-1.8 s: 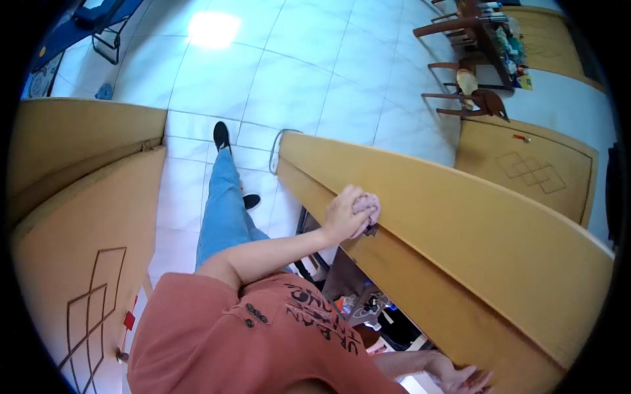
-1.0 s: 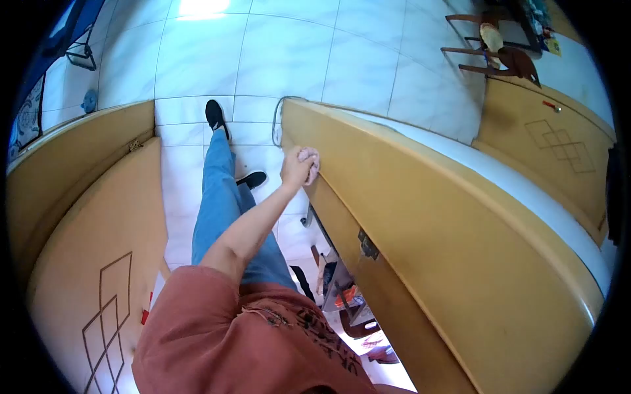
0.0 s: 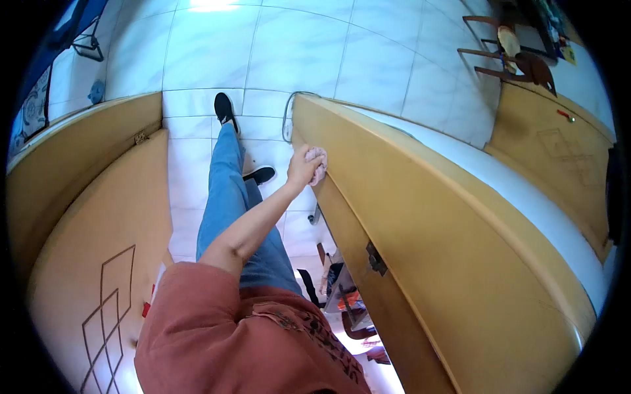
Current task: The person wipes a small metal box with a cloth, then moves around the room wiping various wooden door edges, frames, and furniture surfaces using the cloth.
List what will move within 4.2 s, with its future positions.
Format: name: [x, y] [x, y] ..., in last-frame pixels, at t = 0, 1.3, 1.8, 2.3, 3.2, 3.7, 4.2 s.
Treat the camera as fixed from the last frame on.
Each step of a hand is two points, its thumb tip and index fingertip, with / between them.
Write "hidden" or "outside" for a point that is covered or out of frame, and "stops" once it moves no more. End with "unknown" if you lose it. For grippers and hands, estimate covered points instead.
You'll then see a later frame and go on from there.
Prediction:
pale pink cleaning cloth: [317, 164] [358, 206] [343, 317] [308, 293] [337, 261] [354, 214] [331, 199]
left hand: [319, 154]/[313, 151] [357, 206]/[361, 196] [348, 319]/[349, 301] [314, 293]/[315, 283] [344, 251]/[343, 237] [351, 206]/[342, 199] [338, 194]/[333, 187]

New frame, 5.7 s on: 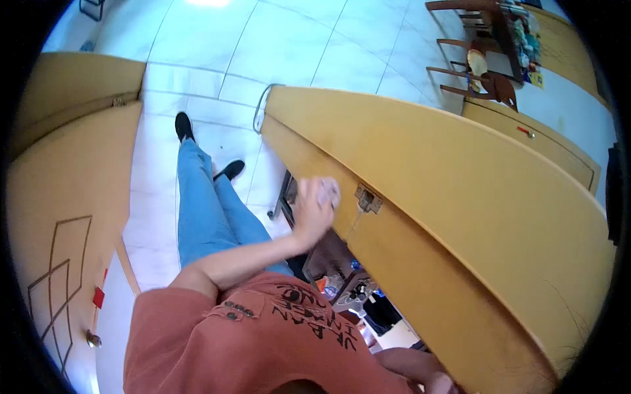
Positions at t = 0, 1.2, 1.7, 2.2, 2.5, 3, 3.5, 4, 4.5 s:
pale pink cleaning cloth: [327, 194] hidden [489, 328] [549, 347] hidden hidden hidden hidden [443, 225]
right hand: outside/[478, 391] outside outside outside/[467, 393] [467, 391]/[475, 385] [472, 389]/[480, 385] [474, 385]/[481, 381] [473, 376]/[480, 374] [481, 382]/[485, 373]

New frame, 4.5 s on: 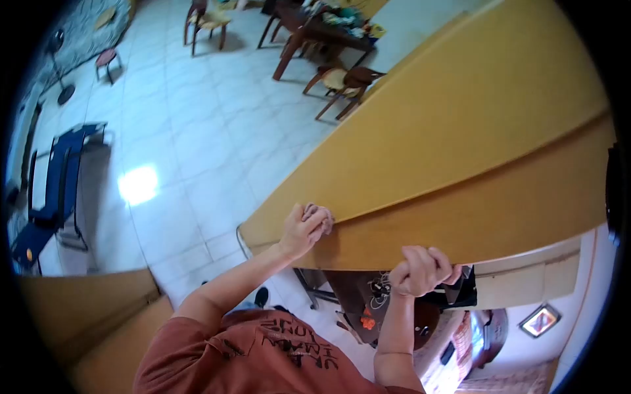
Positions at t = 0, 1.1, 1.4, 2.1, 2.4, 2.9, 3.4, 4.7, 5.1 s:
pale pink cleaning cloth: [317, 219] [243, 298] [234, 231] [277, 240] [271, 241] [254, 245] [267, 237] [254, 241] [267, 249]
left hand: [325, 224]/[326, 217] [236, 293]/[245, 290] [210, 289]/[217, 283] [224, 322]/[226, 319] [230, 317]/[230, 315] [228, 322]/[223, 319] [222, 306]/[216, 303] [234, 320]/[227, 318] [235, 318]/[227, 316]
right hand: [411, 253]/[402, 248] [245, 300]/[234, 284] [232, 239]/[231, 230] [274, 239]/[276, 237] [269, 242]/[272, 241] [253, 245]/[257, 246] [265, 237]/[267, 236] [253, 243]/[256, 240] [269, 251]/[269, 247]

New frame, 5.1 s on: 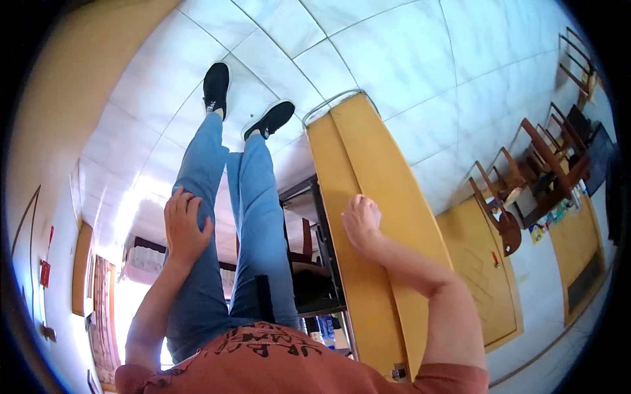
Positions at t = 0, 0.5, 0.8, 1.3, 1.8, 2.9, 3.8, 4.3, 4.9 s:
pale pink cleaning cloth: [355, 210] [336, 147] [330, 123] [325, 158] [322, 189] [315, 186] [350, 380] outside outside
left hand: [204, 216]/[198, 198] [193, 214]/[189, 192] [187, 217]/[183, 191] [193, 215]/[192, 192] [192, 211]/[190, 189] [186, 216]/[183, 197] [127, 298]/[108, 280] outside unknown
right hand: [353, 220]/[358, 212] [331, 154]/[334, 150] [324, 124]/[327, 121] [320, 157]/[326, 152] [325, 191]/[327, 186] [313, 192]/[315, 190] [345, 382]/[355, 375] outside outside

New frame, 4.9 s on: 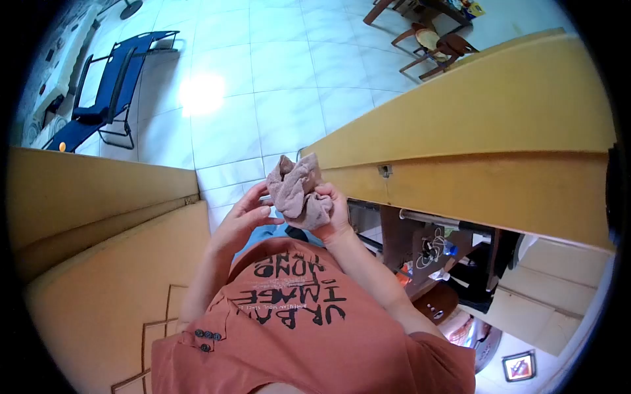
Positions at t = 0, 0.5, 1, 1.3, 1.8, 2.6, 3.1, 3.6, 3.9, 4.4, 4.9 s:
pale pink cleaning cloth: [298, 191] [290, 206] [322, 222] [454, 244] [369, 209] [433, 230] [448, 219] [435, 218] [434, 216] [398, 209] [437, 222]
left hand: [268, 205]/[275, 178] [286, 215]/[279, 186] [321, 237]/[323, 204] [352, 243]/[353, 206] [417, 227]/[423, 194] [524, 227]/[561, 212] [523, 231]/[557, 226] [525, 232]/[559, 210] [526, 231]/[559, 214] [525, 232]/[558, 212] [524, 239]/[557, 217]
right hand: [319, 185]/[296, 177] [307, 199]/[296, 188] [320, 229]/[329, 202] [455, 254]/[473, 244] [380, 207]/[379, 205] [438, 232]/[443, 230] [434, 223]/[453, 219] [423, 222]/[441, 215] [420, 222]/[439, 215] [389, 208]/[403, 203] [428, 219]/[445, 215]

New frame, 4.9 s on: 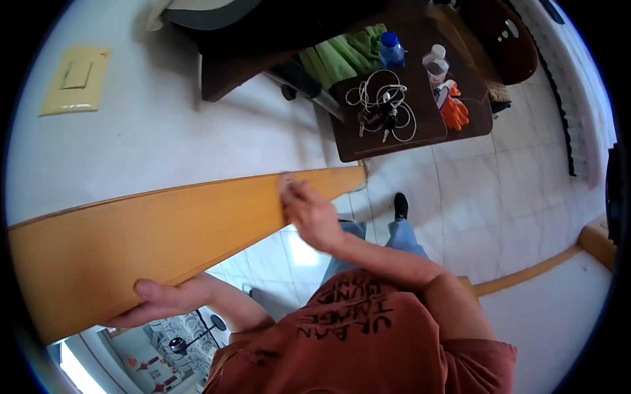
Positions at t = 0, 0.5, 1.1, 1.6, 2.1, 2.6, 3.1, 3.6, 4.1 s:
pale pink cleaning cloth: [289, 188] [336, 172] [329, 173] [341, 178] [294, 182] [195, 195] [159, 203] [101, 216] [166, 208]
left hand: [132, 283]/[88, 309] [138, 284]/[99, 303] [140, 282]/[97, 299] [154, 278]/[103, 291] [139, 295]/[94, 301] [136, 324]/[95, 319] [138, 325]/[97, 315] [138, 325]/[97, 314] [137, 317]/[99, 312]
right hand: [283, 215]/[268, 193] [337, 180]/[333, 168] [329, 182]/[324, 168] [341, 183]/[338, 174] [305, 208]/[288, 178] [221, 224]/[173, 198] [198, 217]/[142, 213] [142, 232]/[84, 227] [204, 232]/[154, 223]

